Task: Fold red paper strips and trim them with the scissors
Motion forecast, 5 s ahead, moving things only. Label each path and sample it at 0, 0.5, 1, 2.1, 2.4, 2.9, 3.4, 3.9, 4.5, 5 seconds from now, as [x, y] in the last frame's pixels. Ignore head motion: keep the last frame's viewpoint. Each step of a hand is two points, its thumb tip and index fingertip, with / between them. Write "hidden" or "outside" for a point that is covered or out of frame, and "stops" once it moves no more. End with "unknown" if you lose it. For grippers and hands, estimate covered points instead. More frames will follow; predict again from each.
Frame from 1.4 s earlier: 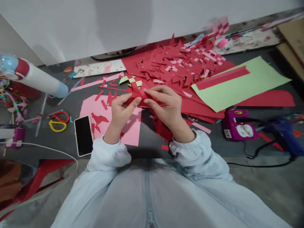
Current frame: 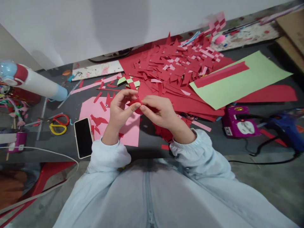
long creased red paper strip: [149, 106] [146, 102] [143, 99] [144, 99] [143, 99] [143, 99] [143, 100] [143, 106] [141, 113] [144, 117]
left hand: [142, 106]/[137, 98] [125, 96]/[122, 95] [137, 98]/[133, 92] [140, 100]/[137, 96] [139, 100]/[137, 100] [139, 99]/[136, 97] [139, 100]/[136, 98] [139, 100]/[136, 97] [127, 94]/[125, 94] [132, 97]/[130, 98]
right hand: [140, 108]/[139, 112] [147, 97]/[144, 95] [146, 96]/[146, 97] [141, 100]/[140, 93] [140, 103]/[139, 100] [142, 102]/[139, 90] [141, 102]/[138, 95] [140, 103]/[138, 104] [137, 107]/[136, 108] [137, 106]/[136, 109]

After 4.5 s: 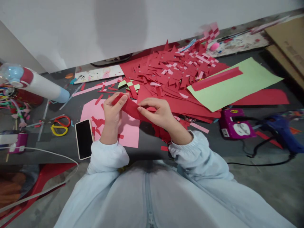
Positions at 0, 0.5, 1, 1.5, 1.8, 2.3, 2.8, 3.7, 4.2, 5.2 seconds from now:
long creased red paper strip: [142, 115] [144, 118] [144, 119] [142, 118] [139, 117] [138, 110] [135, 105] [133, 102] [133, 100] [126, 99]
left hand: [128, 96]/[126, 96] [133, 99]/[130, 100] [136, 99]/[132, 103] [127, 95]/[124, 99] [120, 92]/[117, 97] [136, 100]/[132, 99] [127, 96]/[125, 97] [125, 94]/[125, 97] unknown
right hand: [138, 109]/[136, 110] [138, 108]/[136, 111] [136, 108]/[137, 112] [136, 109]/[137, 114] [136, 111]/[136, 115] [138, 104]/[136, 106] [140, 104]/[142, 108] [141, 101]/[141, 98] [140, 102]/[140, 96] [137, 107]/[137, 101]

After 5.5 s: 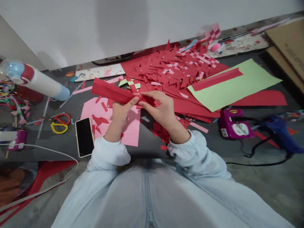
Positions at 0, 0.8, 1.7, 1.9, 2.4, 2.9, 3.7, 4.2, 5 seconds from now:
long creased red paper strip: [126, 96] [126, 96] [121, 95] [125, 93] [121, 91] [117, 91] [115, 88] [111, 90] [112, 88]
left hand: [139, 98]/[136, 95] [140, 99]/[137, 97] [131, 94]/[128, 91] [138, 97]/[135, 92] [138, 96]/[134, 93] [139, 97]/[137, 96] [141, 99]/[137, 98] [133, 94]/[129, 93] [136, 95]/[131, 97]
right hand: [138, 103]/[139, 96] [140, 103]/[140, 100] [143, 99]/[143, 94] [147, 96]/[146, 92] [149, 93]/[146, 91] [142, 99]/[141, 92] [141, 101]/[142, 103] [141, 101]/[142, 99] [140, 104]/[144, 108]

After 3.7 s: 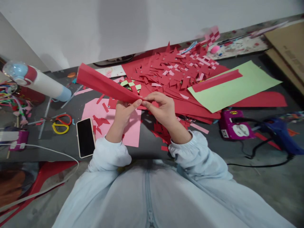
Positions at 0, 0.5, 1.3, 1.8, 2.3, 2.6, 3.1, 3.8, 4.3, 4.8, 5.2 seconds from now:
long creased red paper strip: [116, 89] [112, 91] [113, 89] [118, 99] [127, 102] [127, 102] [129, 107] [138, 124] [145, 128] stops
left hand: [142, 100]/[138, 99] [134, 95]/[130, 94] [137, 96]/[132, 98] [114, 89]/[112, 91] [98, 87]/[101, 91] [97, 87]/[99, 92] [104, 87]/[107, 89] [137, 97]/[130, 94] [143, 103]/[138, 100] [145, 105]/[141, 106] [144, 103]/[141, 106]
right hand: [142, 102]/[143, 104] [141, 102]/[143, 100] [141, 105]/[145, 108] [143, 109]/[147, 112] [148, 106]/[154, 109] [148, 109]/[155, 110] [150, 119]/[157, 120] [139, 114]/[143, 121] [143, 107]/[147, 105] [142, 105]/[146, 104] [143, 104]/[145, 104]

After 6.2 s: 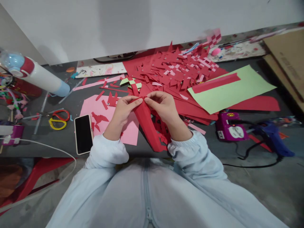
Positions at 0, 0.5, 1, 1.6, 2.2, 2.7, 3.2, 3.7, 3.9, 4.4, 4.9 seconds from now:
long creased red paper strip: [147, 124] [147, 123] [146, 121] [143, 120] [144, 120] [142, 117] [142, 118] [142, 116] [141, 114] [142, 112] [139, 110]
left hand: [145, 99]/[141, 101] [144, 100]/[140, 100] [143, 100]/[139, 98] [144, 100]/[141, 100] [143, 99]/[141, 99] [143, 99]/[140, 98] [141, 97]/[139, 98] [143, 98]/[139, 98] [142, 96]/[139, 98] [142, 97]/[139, 98] [138, 94]/[135, 95]

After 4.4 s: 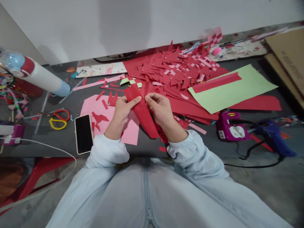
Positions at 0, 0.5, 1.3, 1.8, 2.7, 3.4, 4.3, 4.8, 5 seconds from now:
long creased red paper strip: [142, 112] [140, 109] [139, 105] [138, 105] [138, 104] [137, 103] [137, 103] stops

